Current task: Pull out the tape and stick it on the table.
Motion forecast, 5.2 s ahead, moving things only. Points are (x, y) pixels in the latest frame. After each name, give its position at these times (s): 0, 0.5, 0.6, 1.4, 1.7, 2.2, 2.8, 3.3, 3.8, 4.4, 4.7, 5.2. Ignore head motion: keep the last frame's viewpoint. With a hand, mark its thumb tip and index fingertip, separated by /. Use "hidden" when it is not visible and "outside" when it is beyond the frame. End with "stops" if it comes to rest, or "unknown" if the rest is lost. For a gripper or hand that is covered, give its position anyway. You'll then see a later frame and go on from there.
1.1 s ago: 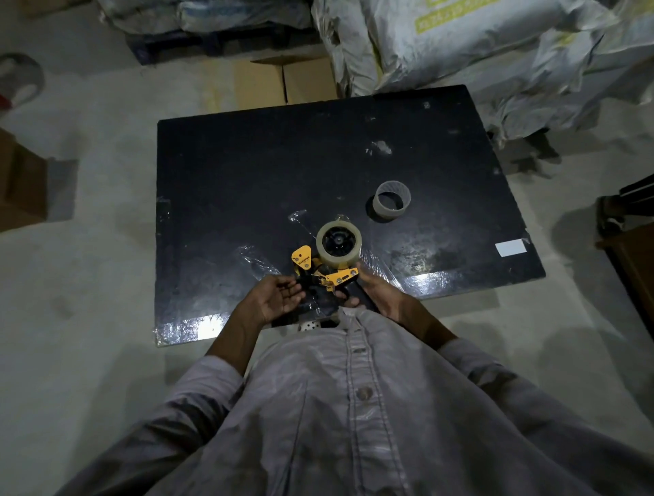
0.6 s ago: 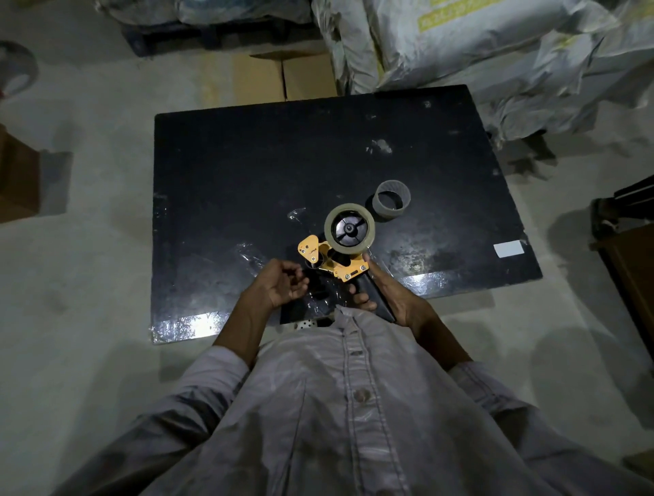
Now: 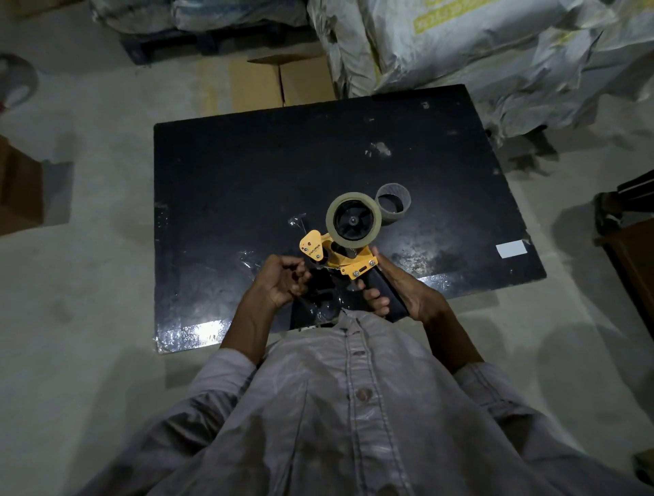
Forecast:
yellow tape dispenser with tape roll: (348, 248) (372, 246) (380, 249) (353, 269) (351, 268) (356, 260) (377, 276) (398, 294) (427, 321) (452, 334) (456, 334) (442, 343)
strip of clear tape: (313, 268) (302, 251) (303, 245) (315, 230) (319, 231) (314, 232) (317, 237) (332, 246) stops
left hand: (302, 264)/(299, 264) (269, 244)/(262, 243) (270, 236)/(266, 237) (301, 217)/(298, 219) (306, 221)/(299, 215) (301, 221)/(291, 214) (317, 259)/(316, 234) (341, 281)/(350, 261) (356, 323)/(369, 291) (364, 328)/(381, 288) (364, 335)/(378, 289) (361, 329)/(376, 292)
right hand: (370, 245)/(359, 284) (391, 244)/(376, 283) (397, 247)/(382, 288) (370, 291)/(388, 309) (371, 289)/(385, 302) (374, 277)/(387, 298) (395, 292)/(408, 314) (420, 311)/(429, 331) (451, 339)/(452, 361) (476, 352)/(475, 382) (478, 347)/(468, 378) (456, 346)/(451, 364)

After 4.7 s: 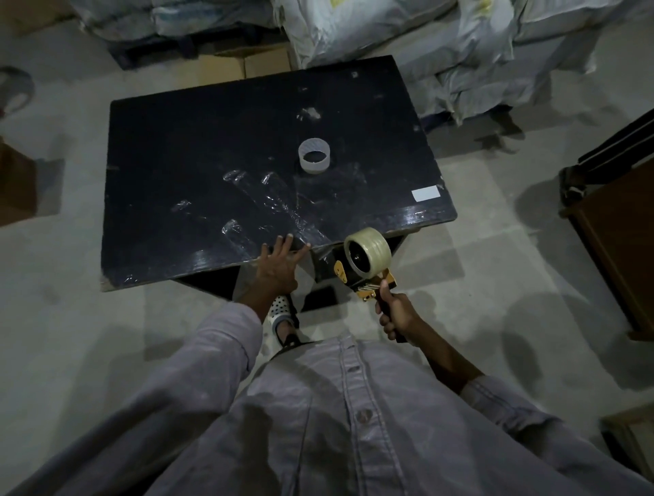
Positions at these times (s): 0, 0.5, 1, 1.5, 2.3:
yellow tape dispenser with tape roll: (366, 265) (366, 283) (339, 279) (290, 215) (268, 198)
left hand: (296, 279)/(307, 236) (290, 272)/(304, 238) (285, 290)/(283, 243) (246, 259)/(235, 220) (219, 222)/(205, 194)
right hand: (381, 273)/(380, 306) (374, 282)/(378, 305) (356, 282)/(370, 314) (307, 230)/(319, 257) (276, 217)/(303, 209)

